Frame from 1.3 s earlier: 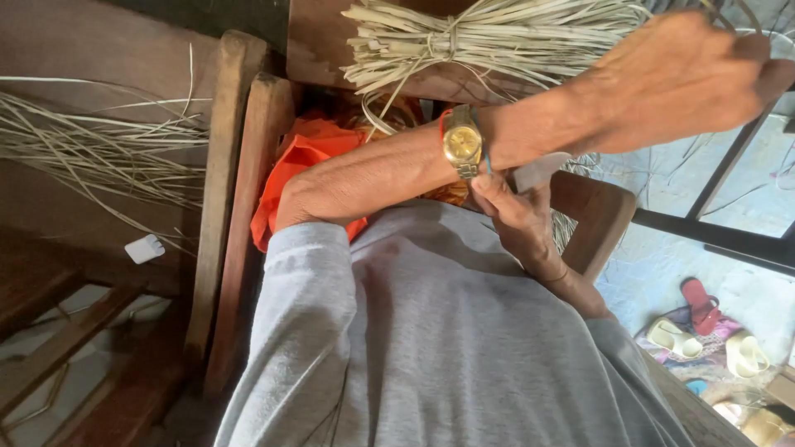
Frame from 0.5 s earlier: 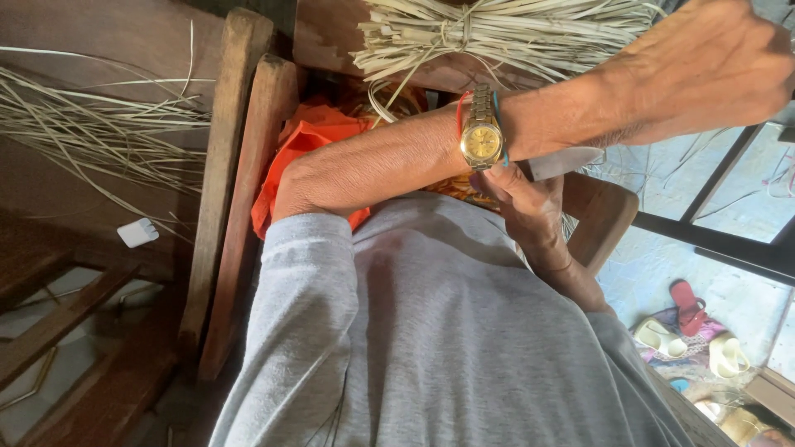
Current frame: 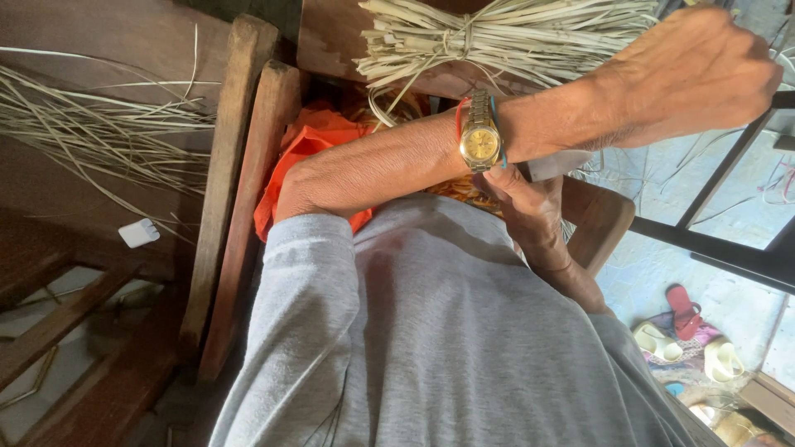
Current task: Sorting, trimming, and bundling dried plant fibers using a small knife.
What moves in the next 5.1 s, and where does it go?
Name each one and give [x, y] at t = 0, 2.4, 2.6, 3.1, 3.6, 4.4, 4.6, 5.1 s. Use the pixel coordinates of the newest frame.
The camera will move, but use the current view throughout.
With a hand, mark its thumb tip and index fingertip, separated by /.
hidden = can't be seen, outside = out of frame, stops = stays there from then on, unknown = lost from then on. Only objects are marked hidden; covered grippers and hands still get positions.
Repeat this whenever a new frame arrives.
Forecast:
small knife with purple handle: [544, 168] hidden [640, 112] [536, 100] [522, 91] [492, 153] [495, 156] [456, 171]
pair of long dried fiber strips: hidden [524, 39] [518, 30] [530, 45] [545, 48] [521, 111] [524, 116] [510, 103]
left hand: [732, 44]/[728, 75] [487, 69]/[487, 82] [486, 63]/[498, 72] [499, 80]/[502, 91] [497, 88]/[495, 103] [370, 186]/[341, 204] [337, 213]/[321, 214] [518, 105]/[501, 127]

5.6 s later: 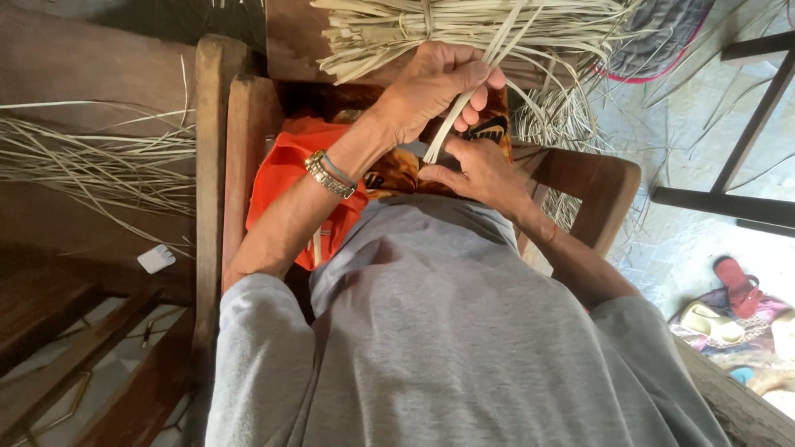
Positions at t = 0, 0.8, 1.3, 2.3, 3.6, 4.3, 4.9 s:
small knife with purple handle: [452, 148] [477, 140] [471, 139] [451, 111] [545, 79] [485, 107] [509, 92]
pair of long dried fiber strips: [487, 62] [501, 76] [506, 74] [482, 55] [459, 67] [336, 124] [458, 103]
left hand: [493, 68]/[498, 87] [437, 96]/[445, 111] [449, 131]/[456, 125] [417, 99]/[430, 101] [286, 120]/[310, 128] [477, 109]/[441, 121] [437, 110]/[411, 125]
right hand: [422, 173]/[451, 169] [471, 124]/[474, 144] [469, 106]/[463, 136] [442, 86]/[447, 108] [555, 29]/[546, 62] [479, 95]/[491, 120] [510, 65]/[514, 97]

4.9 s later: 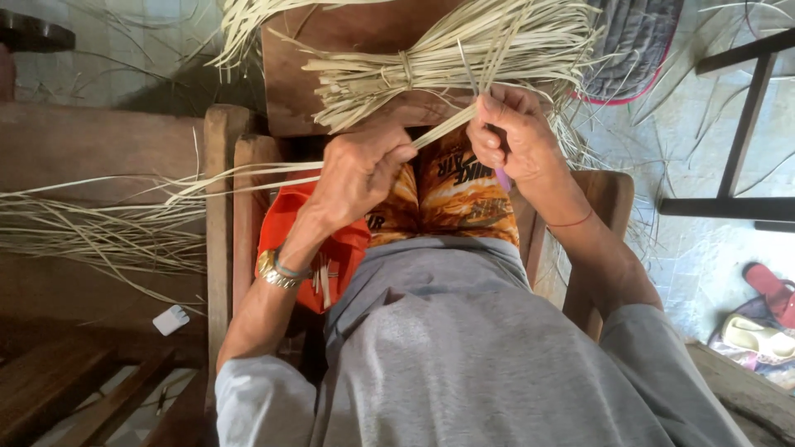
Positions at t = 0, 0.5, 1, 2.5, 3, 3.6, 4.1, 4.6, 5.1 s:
small knife with purple handle: [484, 117] [534, 90] [566, 80] [408, 215] [522, 78] [466, 65] [510, 87] [542, 92] [516, 105]
pair of long dried fiber strips: [437, 130] [422, 123] [402, 118] [331, 32] [465, 49] [440, 60] [398, 62] [318, 74] [352, 87]
left hand: [416, 137]/[395, 154] [326, 171]/[321, 192] [251, 182]/[246, 196] [191, 22]/[176, 26] [411, 59]/[402, 68] [412, 56]/[420, 54] [286, 56]/[301, 61] [78, 103]/[68, 84] [340, 115]/[380, 129]
right hand: [481, 94]/[490, 121] [532, 66]/[528, 90] [571, 43]/[564, 70] [406, 218]/[424, 231] [495, 93]/[503, 79] [463, 58]/[454, 73] [530, 46]/[507, 78] [565, 43]/[537, 76] [458, 114]/[438, 82]

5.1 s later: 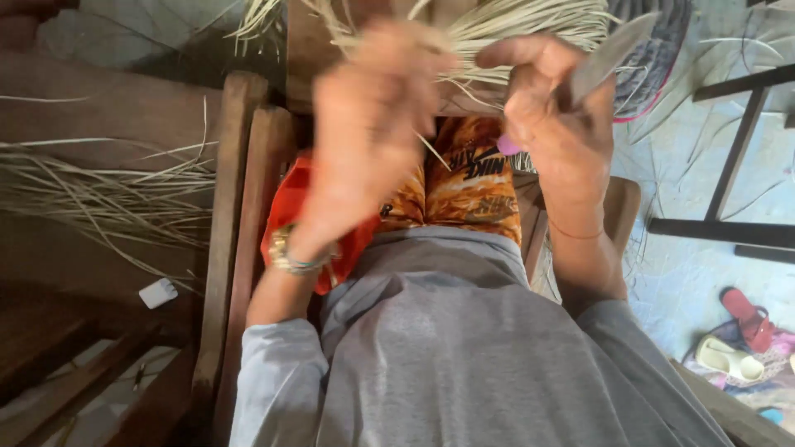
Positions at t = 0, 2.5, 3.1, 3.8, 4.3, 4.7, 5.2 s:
small knife with purple handle: [578, 84] hidden [601, 75] [575, 80] [533, 133] [533, 151] [524, 158]
pair of long dried fiber strips: [429, 43] [225, 47] hidden hidden hidden hidden hidden
left hand: [414, 70]/[446, 93] [193, 31]/[185, 17] [421, 48]/[421, 20] [475, 80]/[478, 66] [524, 92]/[524, 67] [530, 66]/[525, 76] [532, 74]/[528, 79]

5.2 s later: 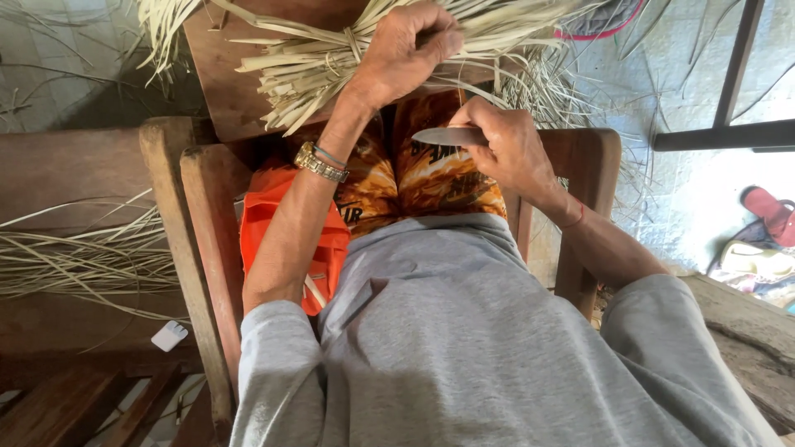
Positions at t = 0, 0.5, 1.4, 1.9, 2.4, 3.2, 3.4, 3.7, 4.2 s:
small knife with purple handle: [472, 137] [475, 136] [564, 77] [434, 177] [436, 182] [430, 103] [438, 85] [451, 82] [432, 78]
left hand: [460, 39]/[457, 45] [452, 53]/[440, 59] [459, 67]/[455, 81] [407, 59]/[403, 49] [158, 184]/[140, 173] [189, 104]/[135, 76] [258, 12]/outside outside outside
right hand: [476, 130]/[460, 133] [472, 128]/[456, 134] [521, 68]/[519, 43] [407, 177]/[427, 204] [416, 182]/[417, 194] [409, 115]/[402, 119] [409, 89]/[403, 92] [427, 88]/[422, 94] [422, 90]/[418, 90]

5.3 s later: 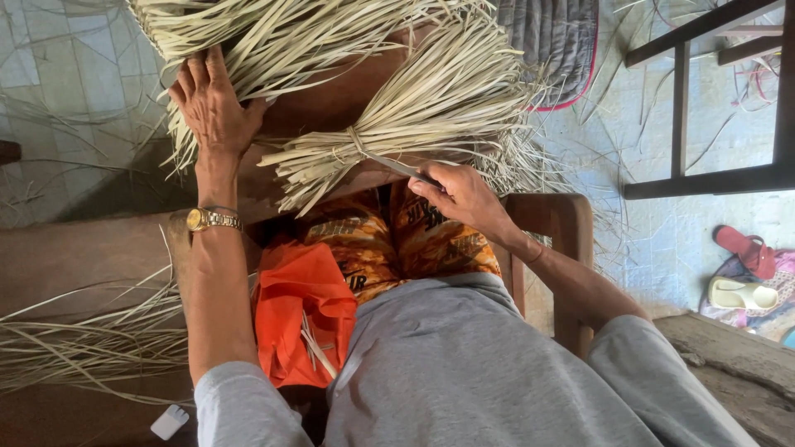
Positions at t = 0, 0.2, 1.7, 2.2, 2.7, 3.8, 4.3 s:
small knife with purple handle: [420, 178] [423, 175] [425, 172] [426, 175] [477, 121] [525, 118] [476, 136]
left hand: [265, 96]/[214, 48] [264, 98]/[211, 46] [262, 99]/[214, 51] [265, 98]/[217, 54] [262, 101]/[264, 75] [414, 120]/[414, 122] [412, 120]/[412, 122]
right hand: [414, 188]/[412, 186] [417, 184]/[421, 189] [422, 183]/[426, 182] [423, 183]/[429, 185] [458, 135]/[451, 138] [501, 109]/[492, 118] [462, 147]/[478, 157]

